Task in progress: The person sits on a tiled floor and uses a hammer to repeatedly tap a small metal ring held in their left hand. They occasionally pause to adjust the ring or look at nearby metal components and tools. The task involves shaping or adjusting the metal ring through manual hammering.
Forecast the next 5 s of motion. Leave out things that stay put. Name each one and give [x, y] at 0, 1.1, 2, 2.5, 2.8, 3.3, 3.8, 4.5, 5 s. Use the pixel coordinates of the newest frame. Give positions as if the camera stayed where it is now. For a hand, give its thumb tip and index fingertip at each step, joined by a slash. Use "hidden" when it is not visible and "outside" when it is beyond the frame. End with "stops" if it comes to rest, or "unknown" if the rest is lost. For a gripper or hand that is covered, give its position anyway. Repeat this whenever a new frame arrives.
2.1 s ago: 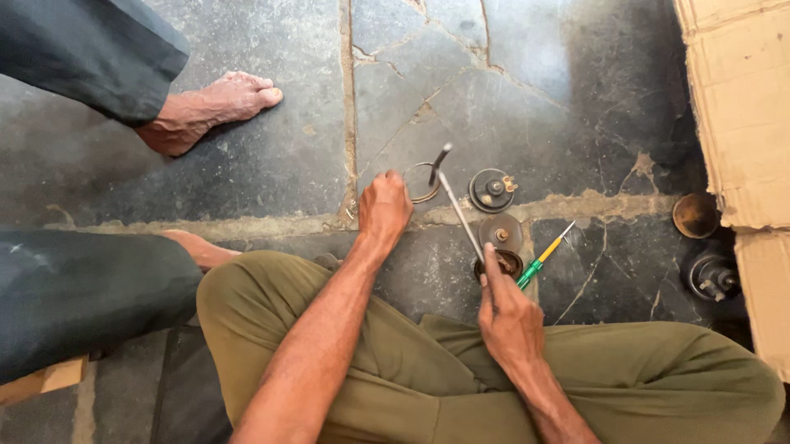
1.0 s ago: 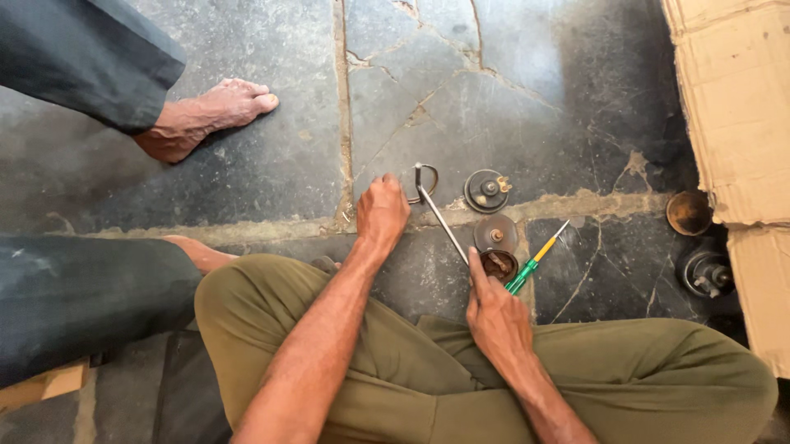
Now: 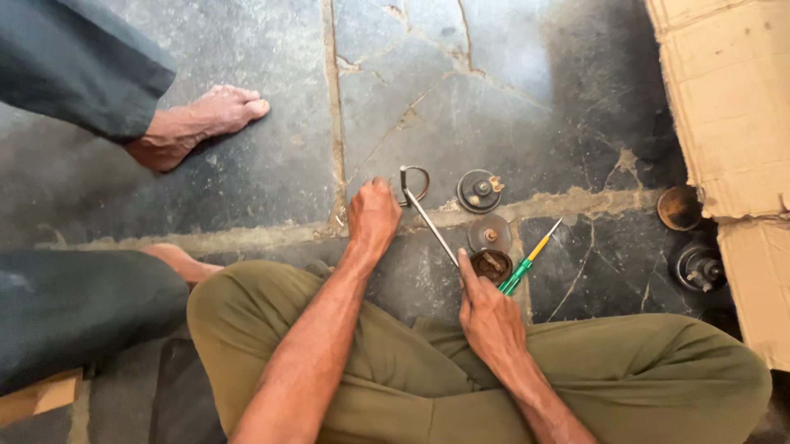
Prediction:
T-shaped metal hammering tool: [433, 229] [443, 219] [442, 222] [443, 217] [437, 222] stops

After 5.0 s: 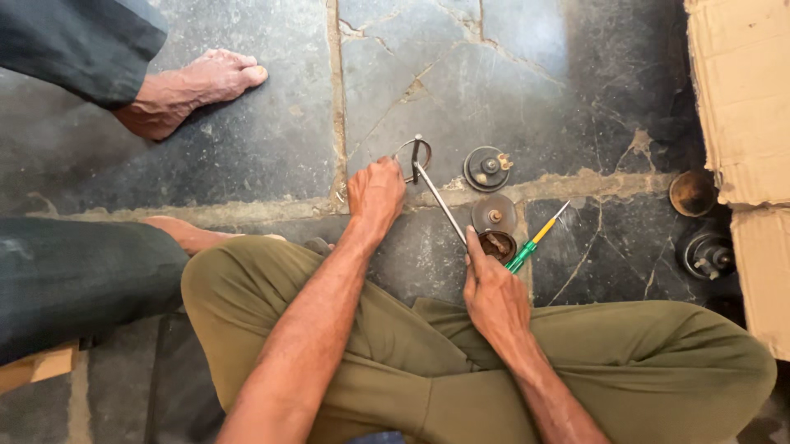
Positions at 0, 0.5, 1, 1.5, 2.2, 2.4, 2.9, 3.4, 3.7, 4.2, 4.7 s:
T-shaped metal hammering tool: [443, 205] [446, 203] [445, 205] [464, 189] [447, 199] [455, 189] [457, 191] [469, 186] [460, 189] [465, 187] [450, 201]
right hand: [468, 263]/[469, 227] [471, 259]/[473, 224] [474, 266]/[475, 231] [488, 259]/[496, 226] [472, 256]/[474, 222] [479, 257]/[484, 223] [482, 257]/[488, 222] [487, 256]/[497, 223] [481, 256]/[489, 222] [485, 257]/[493, 221] [476, 264]/[477, 223]

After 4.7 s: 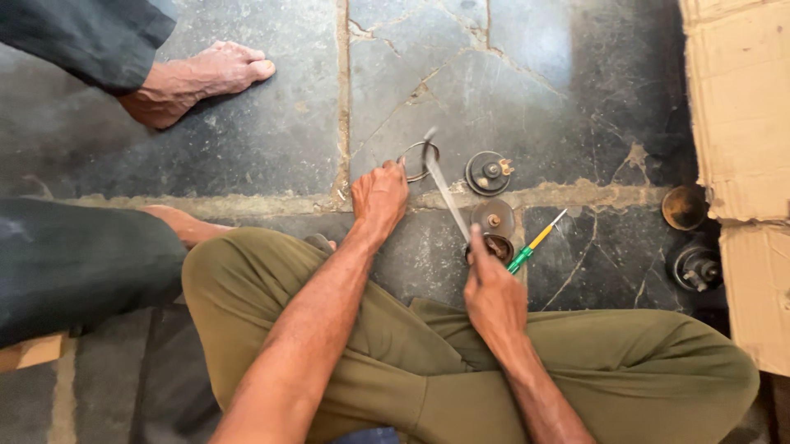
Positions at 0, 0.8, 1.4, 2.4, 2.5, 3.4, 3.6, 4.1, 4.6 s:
thin metal ring: [418, 162] [417, 162] [416, 160] [408, 181] [414, 176] [417, 158] stops
T-shaped metal hammering tool: [449, 201] [450, 195] [455, 188] [474, 186] [479, 188] [450, 196] [466, 186] [443, 199] [449, 195]
left hand: [403, 159]/[391, 178] [401, 164]/[393, 180] [400, 166]/[393, 179] [396, 167]/[385, 164] [398, 163]/[387, 161] [398, 160]/[393, 151] stops
right hand: [473, 263]/[475, 223] [475, 263]/[476, 223] [477, 259]/[483, 222] [487, 246]/[495, 216] [487, 246]/[497, 219] [471, 254]/[476, 219] [481, 252]/[490, 220] [462, 254]/[467, 226] [468, 252]/[473, 222]

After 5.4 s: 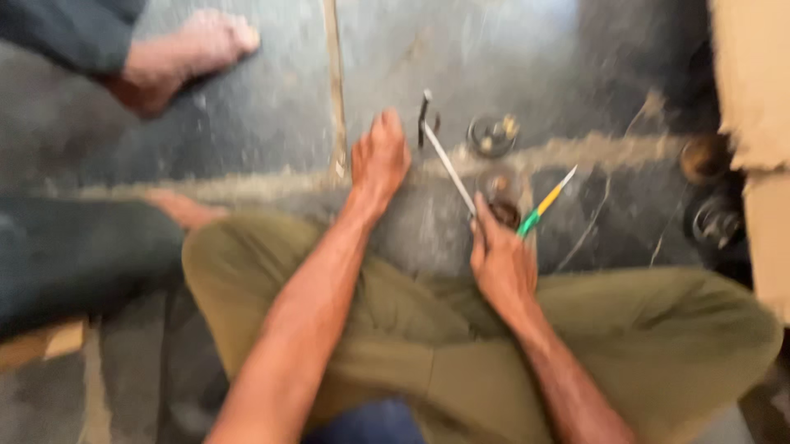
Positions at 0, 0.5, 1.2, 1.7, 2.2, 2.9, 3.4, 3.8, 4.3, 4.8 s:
thin metal ring: [418, 131] [417, 150] [414, 154] [408, 157] [408, 156] [408, 155] [406, 157] [407, 157] [410, 155] [406, 100]
T-shaped metal hammering tool: [451, 171] [450, 189] [469, 177] [449, 195] [449, 192] [453, 194] [448, 189] [454, 183] [453, 198] [528, 171]
left hand: [396, 142]/[394, 138] [400, 147]/[391, 143] [398, 154]/[386, 147] [391, 154]/[393, 149] [391, 155]/[393, 149] [391, 158]/[393, 152] [391, 156]/[393, 149] [389, 158]/[392, 151] [393, 152]/[391, 149] [394, 116]/[387, 116]
right hand: [476, 232]/[478, 202] [473, 245]/[476, 212] [483, 235]/[488, 208] [473, 247]/[476, 217] [476, 250]/[478, 218] [479, 251]/[480, 220] [477, 248]/[478, 213] [481, 248]/[484, 211] [477, 252]/[479, 223] [517, 232]/[522, 215]

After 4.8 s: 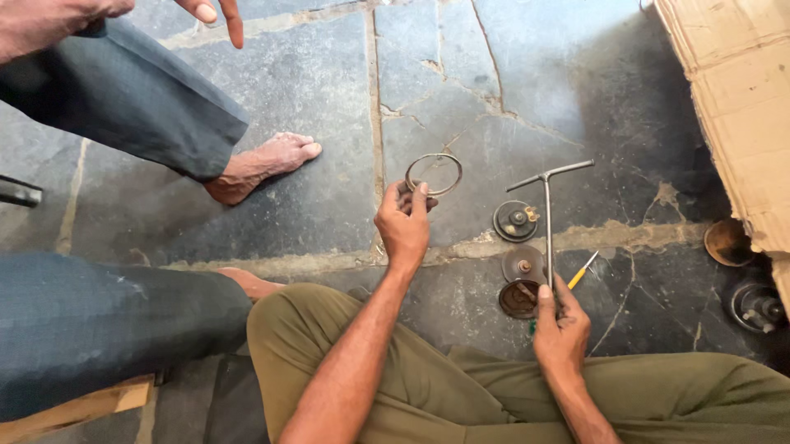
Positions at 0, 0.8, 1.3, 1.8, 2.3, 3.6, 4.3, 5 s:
thin metal ring: [433, 174] [444, 219] stops
T-shaped metal hammering tool: [548, 232] [481, 251] [476, 247] [478, 243] [483, 240] [471, 251] stops
left hand: [423, 186]/[418, 186] [432, 218]/[418, 217] stops
right hand: [541, 288]/[547, 272] [506, 304]/[507, 273] [504, 304]/[504, 271] [505, 304]/[505, 271] [508, 302]/[513, 266] [502, 311]/[500, 274] stops

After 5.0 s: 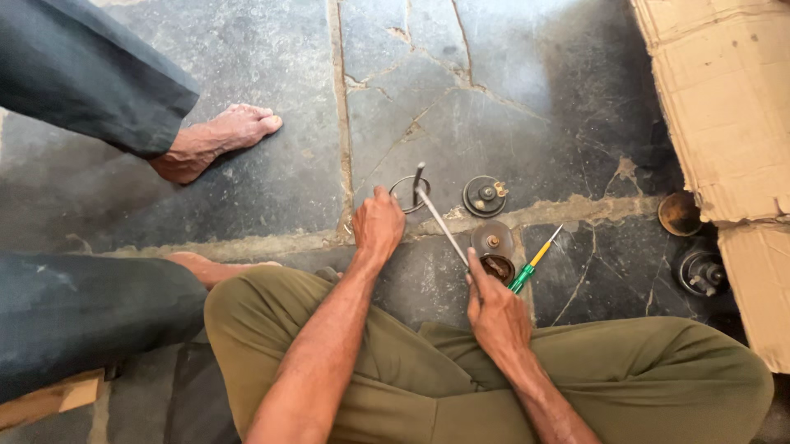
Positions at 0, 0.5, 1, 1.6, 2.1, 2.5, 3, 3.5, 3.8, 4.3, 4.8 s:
left hand: [393, 196]/[383, 198] [396, 196]/[387, 202] [392, 202]/[386, 204] [394, 200]/[386, 203] [394, 200]/[387, 203] [394, 200]/[388, 203] [395, 196]/[389, 207] [395, 197]/[388, 208] [394, 198]/[389, 208] [394, 197]/[387, 211] [393, 201]/[387, 215]

